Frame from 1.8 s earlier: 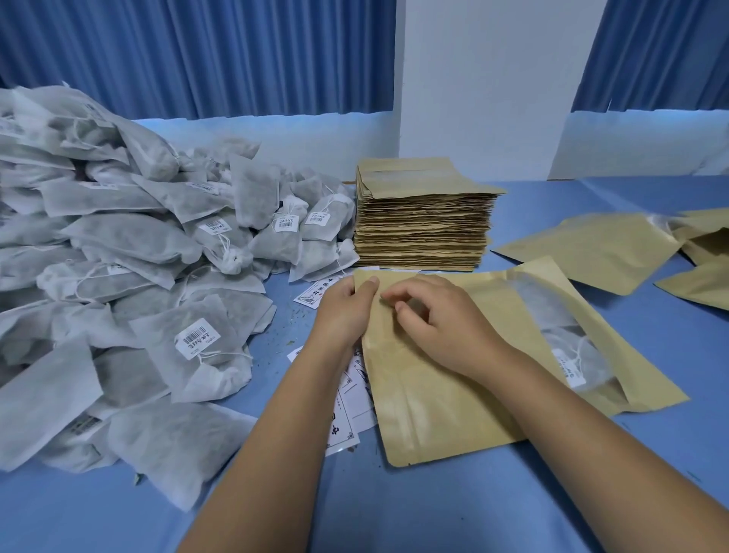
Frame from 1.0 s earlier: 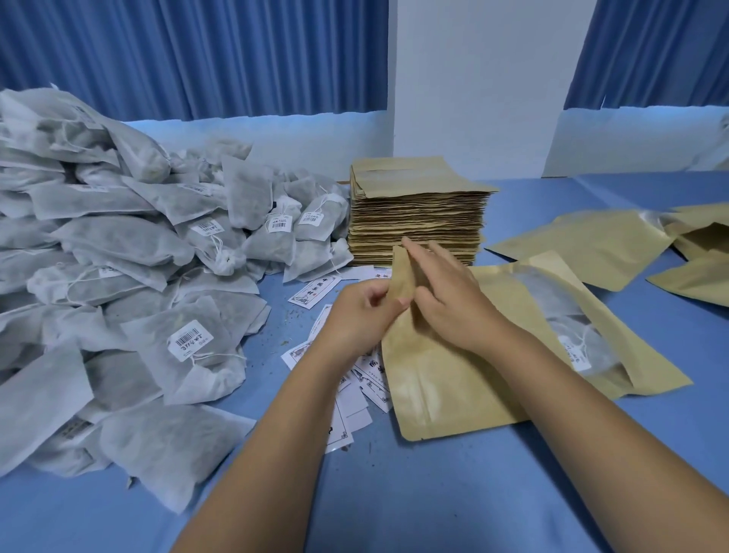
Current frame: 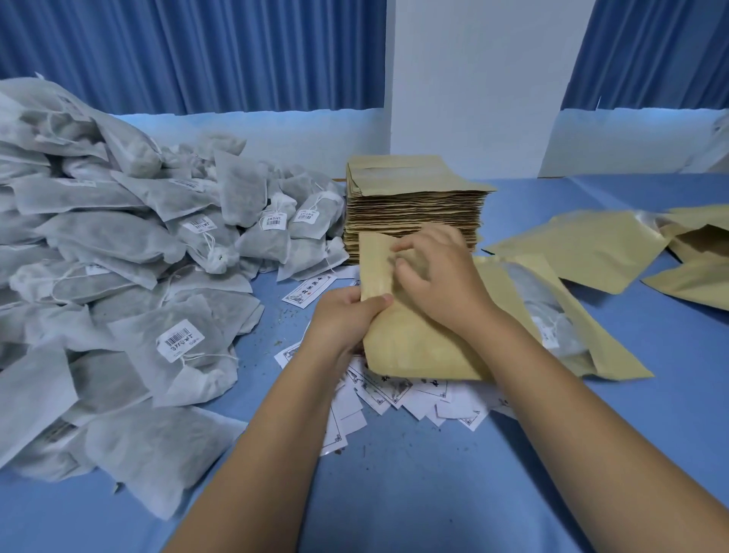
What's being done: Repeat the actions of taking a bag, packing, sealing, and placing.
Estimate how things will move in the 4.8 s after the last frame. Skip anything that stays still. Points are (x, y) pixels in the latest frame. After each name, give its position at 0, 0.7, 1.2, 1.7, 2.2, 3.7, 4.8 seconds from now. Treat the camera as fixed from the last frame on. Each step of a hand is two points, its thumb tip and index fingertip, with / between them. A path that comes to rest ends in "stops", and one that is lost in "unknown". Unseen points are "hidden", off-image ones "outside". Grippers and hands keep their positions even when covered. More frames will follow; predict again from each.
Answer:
kraft paper pouch with window: (496, 314) (481, 294) (488, 296) (493, 296) (498, 294) (409, 316) (675, 234)
left hand: (388, 296)/(390, 300) (386, 290)/(393, 295) (405, 315)/(396, 333) (404, 334)/(392, 347) (404, 317)/(392, 331) (355, 265)/(352, 258) (335, 271)/(347, 277)
right hand: (400, 259)/(394, 247) (404, 266)/(393, 262) (408, 266)/(399, 263) (413, 277)/(404, 273) (417, 288)/(406, 286) (451, 255)/(449, 271) (456, 248)/(446, 227)

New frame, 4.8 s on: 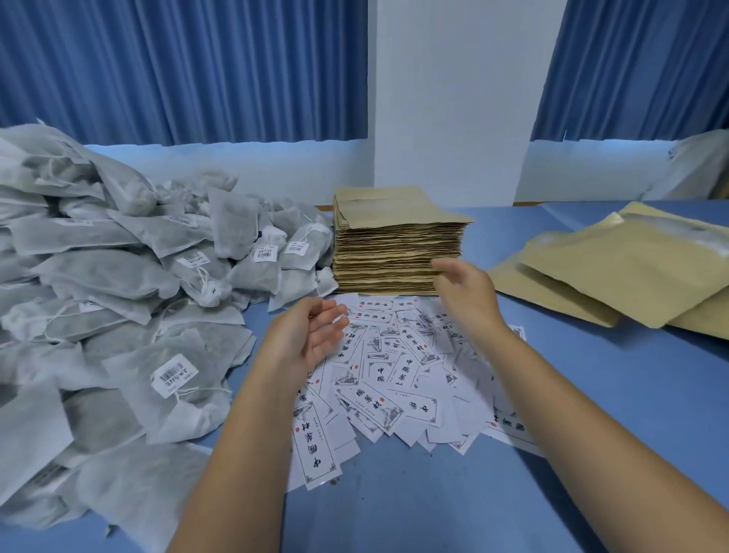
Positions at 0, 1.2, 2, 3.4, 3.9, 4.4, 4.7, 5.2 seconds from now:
kraft paper pouch with window: (393, 206) (379, 266) (474, 302) (472, 304) (487, 307) (488, 335) (491, 336) (497, 349)
left hand: (327, 302)/(338, 307) (344, 305)/(348, 306) (400, 302)/(394, 292) (393, 308)/(396, 317) (402, 309)/(411, 321) (400, 315)/(411, 314) (417, 326)/(426, 333) (407, 336)/(406, 343)
right hand: (440, 277)/(430, 257) (402, 329)/(386, 308) (391, 296)/(381, 316) (387, 321)/(419, 338) (408, 289)/(419, 324) (395, 300)/(404, 336) (391, 302)/(398, 340) (408, 328)/(408, 350)

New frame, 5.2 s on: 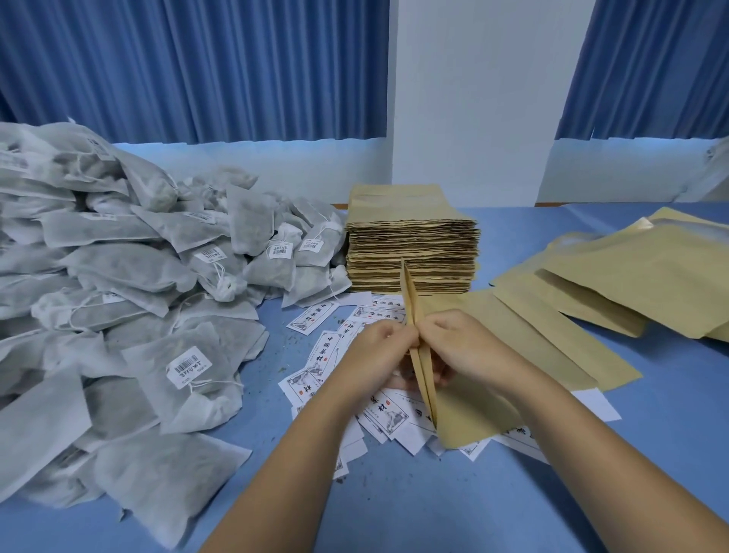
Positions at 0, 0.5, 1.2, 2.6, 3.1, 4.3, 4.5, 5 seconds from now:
kraft paper pouch with window: (513, 353) (534, 379) (517, 371) (497, 358) (498, 357) (511, 364) (515, 358) (498, 363)
white herbal sachet: hidden hidden hidden (307, 281) (315, 270) (396, 345) (402, 335) hidden
left hand: (418, 336)/(418, 344) (395, 329)/(403, 345) (376, 333)/(385, 335) (330, 320)/(322, 302) (314, 270)/(298, 272) (403, 317)/(408, 315) (394, 336)/(399, 308) (391, 329)/(395, 346)
right hand: (420, 329)/(420, 351) (411, 327)/(423, 347) (421, 308)/(427, 324) (394, 318)/(409, 344) (393, 319)/(407, 343) (411, 309)/(418, 339) (422, 301)/(429, 328) (392, 308)/(404, 341)

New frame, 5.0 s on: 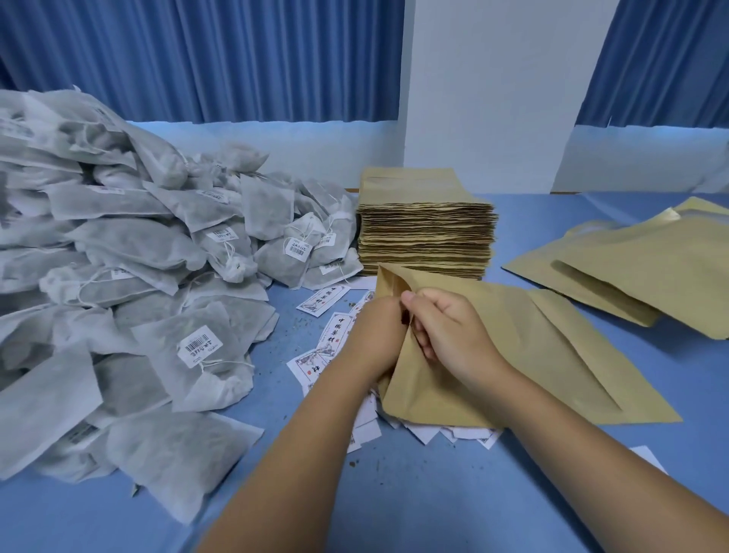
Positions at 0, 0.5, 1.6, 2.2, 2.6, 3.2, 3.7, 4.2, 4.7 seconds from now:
white herbal sachet: (288, 257) (288, 257) (326, 245) (372, 279) (397, 327) hidden hidden hidden hidden
white herbal sachet: (229, 250) (229, 250) (229, 250) (229, 250) (229, 250) (229, 250) (263, 270) (312, 275) (324, 282)
left hand: (405, 314)/(410, 332) (303, 293)/(312, 284) (337, 270)/(324, 274) (345, 274)/(344, 276) (392, 332)/(393, 328) (415, 320)/(423, 326) (294, 298)/(275, 280) (298, 283)/(295, 279) (324, 298)/(307, 278)
right hand: (409, 293)/(421, 326) (411, 290)/(424, 323) (407, 295)/(419, 327) (416, 289)/(426, 323) (420, 289)/(429, 321) (412, 282)/(424, 315) (422, 285)/(430, 317) stops

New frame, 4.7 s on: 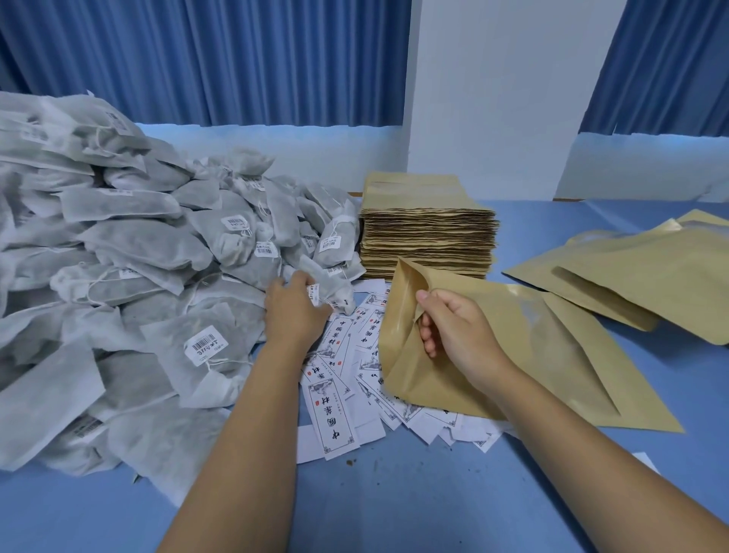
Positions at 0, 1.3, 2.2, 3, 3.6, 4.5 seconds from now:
white herbal sachet: (226, 233) (226, 233) (248, 265) (393, 310) hidden hidden
white herbal sachet: (260, 261) (260, 261) (260, 261) (260, 261) (260, 261) (290, 278)
left hand: (326, 301)/(309, 281) (412, 323)/(422, 329) (274, 261)/(279, 278) (394, 298)/(395, 298) (421, 336)/(420, 331) (306, 303)/(285, 277)

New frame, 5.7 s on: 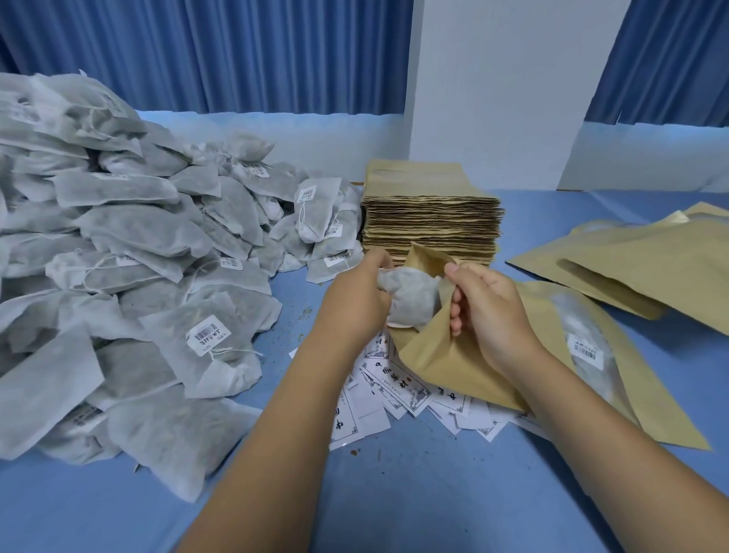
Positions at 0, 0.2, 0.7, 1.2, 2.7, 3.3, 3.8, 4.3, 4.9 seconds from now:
left hand: (372, 292)/(390, 267) (401, 283)/(414, 260) (433, 318)/(442, 316) (360, 290)/(368, 288) (437, 288)/(450, 292) (433, 280)/(441, 318) (424, 256)/(438, 321) (417, 251)/(439, 322) (411, 246)/(439, 320)
right hand: (444, 266)/(455, 299) (440, 269)/(452, 301) (429, 269)/(444, 304) (453, 268)/(460, 300) (443, 268)/(458, 301) (422, 278)/(443, 313) stops

